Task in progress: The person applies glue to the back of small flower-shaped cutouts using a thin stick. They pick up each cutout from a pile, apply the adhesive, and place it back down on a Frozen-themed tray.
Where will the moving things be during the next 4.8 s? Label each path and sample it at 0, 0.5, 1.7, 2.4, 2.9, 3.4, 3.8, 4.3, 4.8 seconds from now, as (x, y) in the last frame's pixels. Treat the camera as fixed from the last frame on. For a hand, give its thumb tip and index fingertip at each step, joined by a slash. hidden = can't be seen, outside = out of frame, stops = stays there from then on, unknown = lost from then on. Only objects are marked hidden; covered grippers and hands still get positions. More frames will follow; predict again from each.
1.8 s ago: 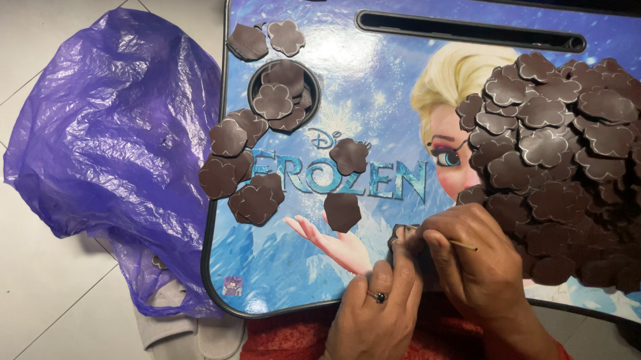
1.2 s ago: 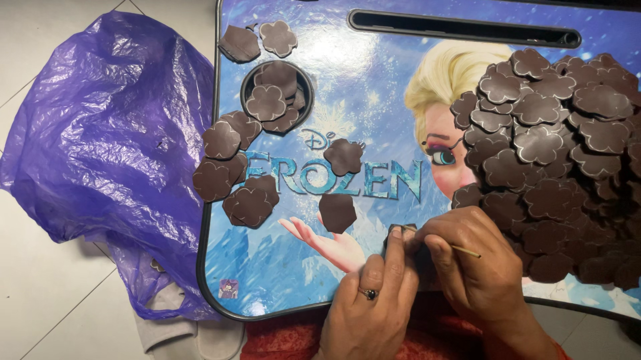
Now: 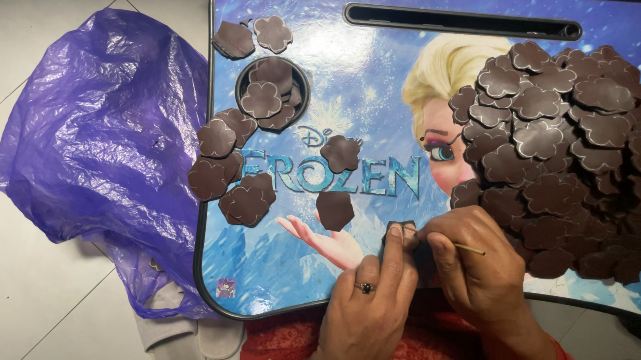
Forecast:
thin yellow stick: (453, 244) (445, 236) (464, 250) (464, 262) (472, 258) (457, 273) (443, 275) (438, 271) (514, 277)
tan flower template: (403, 233) (401, 232) (411, 233) (412, 236) (413, 237) (415, 241) (406, 240) stops
brown leather cutout: (400, 237) (398, 236) (409, 235) (409, 238) (410, 237) (412, 243) (404, 242) stops
left hand: (399, 275)/(397, 246) (397, 278)/(393, 250) (405, 274)/(411, 228) (402, 282)/(413, 233) (398, 268)/(413, 226) (412, 251)/(416, 235) (403, 249)/(401, 238) (380, 252)/(403, 232) (380, 254)/(409, 228)
right hand: (430, 230)/(427, 232) (428, 223)/(426, 226) (447, 238)/(445, 240) (449, 250)/(448, 252) (460, 247)/(456, 250) (440, 264)/(438, 264) (424, 265)/(424, 265) (413, 258)/(412, 255) (512, 265)/(482, 270)

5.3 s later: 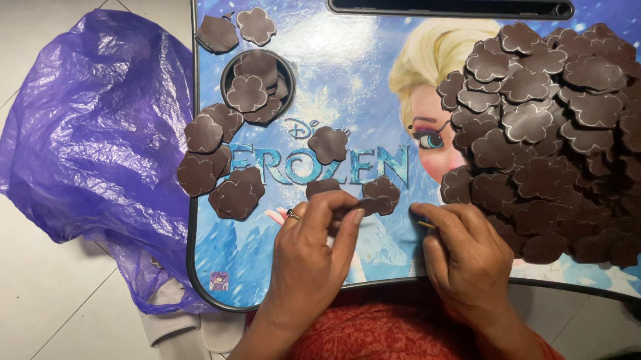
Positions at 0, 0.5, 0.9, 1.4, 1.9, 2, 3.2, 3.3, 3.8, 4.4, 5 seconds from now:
thin yellow stick: (428, 225) (427, 196) (506, 233) (447, 258) (400, 278) (393, 277) (381, 283) (382, 282) (385, 277) (382, 270) (395, 272)
tan flower template: (374, 204) (367, 203) (426, 208) (435, 247) (379, 257) (367, 258) (356, 260) (355, 259) (359, 251) (357, 244) (371, 246)
brown leather cutout: (381, 194) (400, 195) (468, 208) hidden hidden hidden hidden hidden hidden hidden hidden
brown cutout with faint flower outline: (234, 196) (234, 196) (234, 196) (234, 196) (234, 196) (234, 196) (257, 218) (256, 216) (229, 210) (227, 153) (227, 153)
left hand: (358, 217)/(349, 205) (348, 204)/(347, 186) (410, 206)/(410, 186) (423, 253)/(417, 235) (367, 269)/(353, 248) (349, 273)/(335, 254) (223, 269)/(177, 229) (227, 266)/(178, 221) (201, 246)/(141, 206) (197, 238)/(175, 215) (190, 193)/(166, 160)
right hand: (432, 230)/(421, 206) (411, 212)/(430, 172) (482, 219)/(499, 192) outside (395, 273)/(395, 248) (390, 274)/(388, 250) (369, 269)/(368, 251) (367, 269)/(362, 241) (367, 264)/(362, 233) (364, 257)/(361, 227) (378, 262)/(376, 228)

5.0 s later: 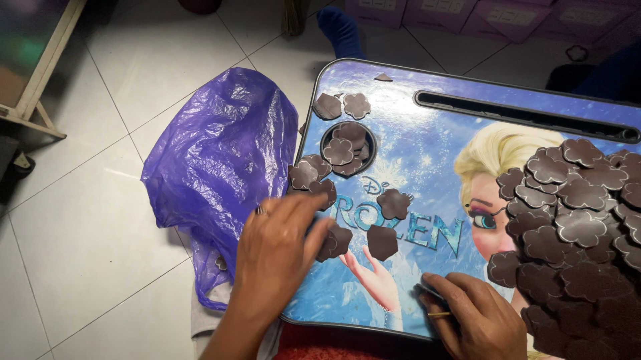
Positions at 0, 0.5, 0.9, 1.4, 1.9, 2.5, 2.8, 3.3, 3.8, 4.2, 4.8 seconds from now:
thin yellow stick: (440, 314) (448, 321) (446, 323) (447, 321) (457, 321) (459, 313) (455, 309) (454, 305) (461, 306) (469, 310) (513, 275)
tan flower template: (424, 290) (433, 295) (432, 298) (432, 298) (444, 298) (444, 293) (439, 290) (438, 286) (443, 286) (448, 283) (488, 241)
brown leather cutout: (394, 204) (394, 204) (394, 204) (394, 204) (394, 204) (394, 204) (394, 204) (394, 204) (394, 204) (412, 219) (436, 266)
brown cutout with flower outline: (339, 151) (341, 150) (340, 177) (337, 210) stops
brown cutout with flower outline: hidden hidden hidden hidden (351, 147) (354, 159) (381, 199) (366, 184) (352, 171) (341, 161) (341, 161)
left hand: (328, 222)/(321, 200) (341, 146)/(336, 131) (351, 155)/(339, 146) (354, 145)/(351, 129) (366, 150)/(364, 137) (353, 141)/(356, 121) (385, 211)/(389, 169) (403, 204)/(408, 166) (394, 180)/(395, 142) (436, 225)/(422, 192) (460, 271)/(440, 236)
right hand: (426, 304)/(430, 277) (434, 309)/(439, 283) (439, 319)/(437, 285) (440, 317)/(436, 281) (450, 319)/(449, 284) (446, 307)/(448, 275) (444, 308)/(443, 271) (442, 299)/(442, 266) (449, 301)/(448, 268) (456, 295)/(453, 272) (494, 251)/(492, 234)

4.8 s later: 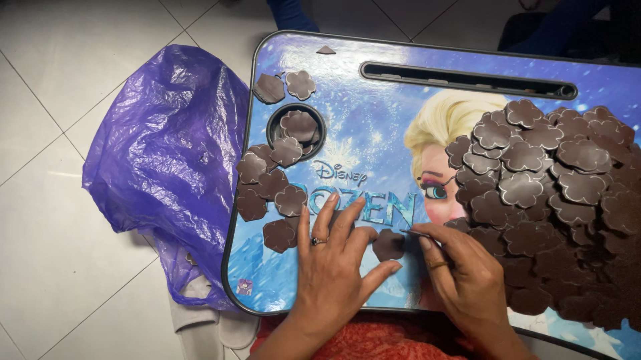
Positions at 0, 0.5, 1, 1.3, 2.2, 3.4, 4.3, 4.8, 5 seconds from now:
thin yellow stick: (440, 265) (448, 239) (413, 246) (408, 248) (442, 258) (425, 259) (476, 247) (460, 255) (456, 247)
tan flower template: (418, 233) (404, 226) (387, 238) (382, 238) (394, 232) (392, 233) (447, 245) (411, 237) (407, 234)
brown leather cutout: (389, 245) (390, 242) (386, 242) (383, 241) (392, 234) (397, 229) stops
left hand: (393, 265)/(373, 233) (384, 258)/(374, 231) (377, 254)/(370, 230) (372, 253)/(362, 229) (386, 245)/(379, 229) (389, 251)/(378, 224) (403, 247)/(379, 222) (393, 256)/(386, 217) (395, 252)/(381, 219)
right hand: (423, 242)/(421, 226) (418, 228)/(418, 211) (395, 237)/(392, 219) (389, 236)/(388, 220) (422, 241)/(426, 225) (407, 238)/(410, 217) (464, 249)/(465, 238) (428, 240)/(427, 228) (424, 232)/(421, 222)

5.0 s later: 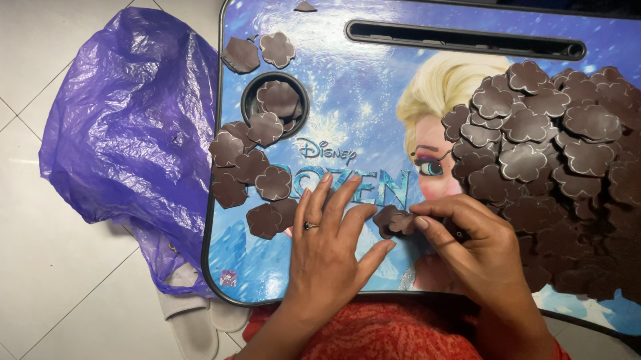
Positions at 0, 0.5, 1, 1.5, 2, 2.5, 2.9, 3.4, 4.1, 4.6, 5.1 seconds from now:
thin yellow stick: (459, 236) (427, 229) (421, 227) (423, 228) (420, 230) (453, 238) (436, 240) stops
tan flower template: (403, 223) (393, 218) (389, 215) (388, 214) (389, 215) (399, 212) stops
brown leather cutout: (391, 222) (391, 213) (387, 209) (386, 209) (388, 211) (400, 208) (402, 203) stops
left hand: (389, 244)/(372, 208) (385, 234)/(378, 203) (379, 230)/(369, 206) (359, 222)/(368, 209) (381, 229)/(372, 212) (388, 226)/(381, 212) (392, 222)/(385, 206) (391, 224)/(384, 204) (393, 226)/(382, 202) (390, 220)/(383, 197) (392, 225)/(400, 202)
right hand: (422, 220)/(418, 208) (400, 213)/(398, 197) (398, 209)/(397, 194) (399, 206)/(399, 193) (399, 210)/(399, 196) (433, 213)/(434, 194) (417, 223)/(420, 203) stops

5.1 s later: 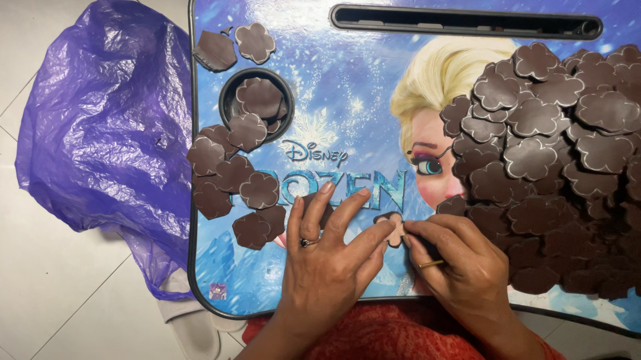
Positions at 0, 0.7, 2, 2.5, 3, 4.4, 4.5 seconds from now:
thin yellow stick: (431, 264) (436, 277) (353, 270) (356, 264) (354, 267) (398, 252) (403, 248)
tan flower template: (392, 229) (374, 239) (343, 243) (343, 242) (347, 240) (355, 238) (357, 238)
brown leather cutout: (390, 228) (372, 240) (343, 244) (343, 243) (347, 241) (354, 240) (357, 240)
left hand: (382, 249)/(389, 225) (360, 286)/(367, 243) (337, 295)/(331, 258) (336, 291)/(331, 257) (339, 289)/(333, 266) (350, 280)/(351, 236) (352, 279)/(354, 237)
right hand: (408, 239)/(413, 224) (418, 269)/(408, 257) (332, 258)/(332, 256) (333, 249)/(335, 249) (331, 256)/(331, 255) (381, 238)/(382, 238) (385, 236)/(385, 236)

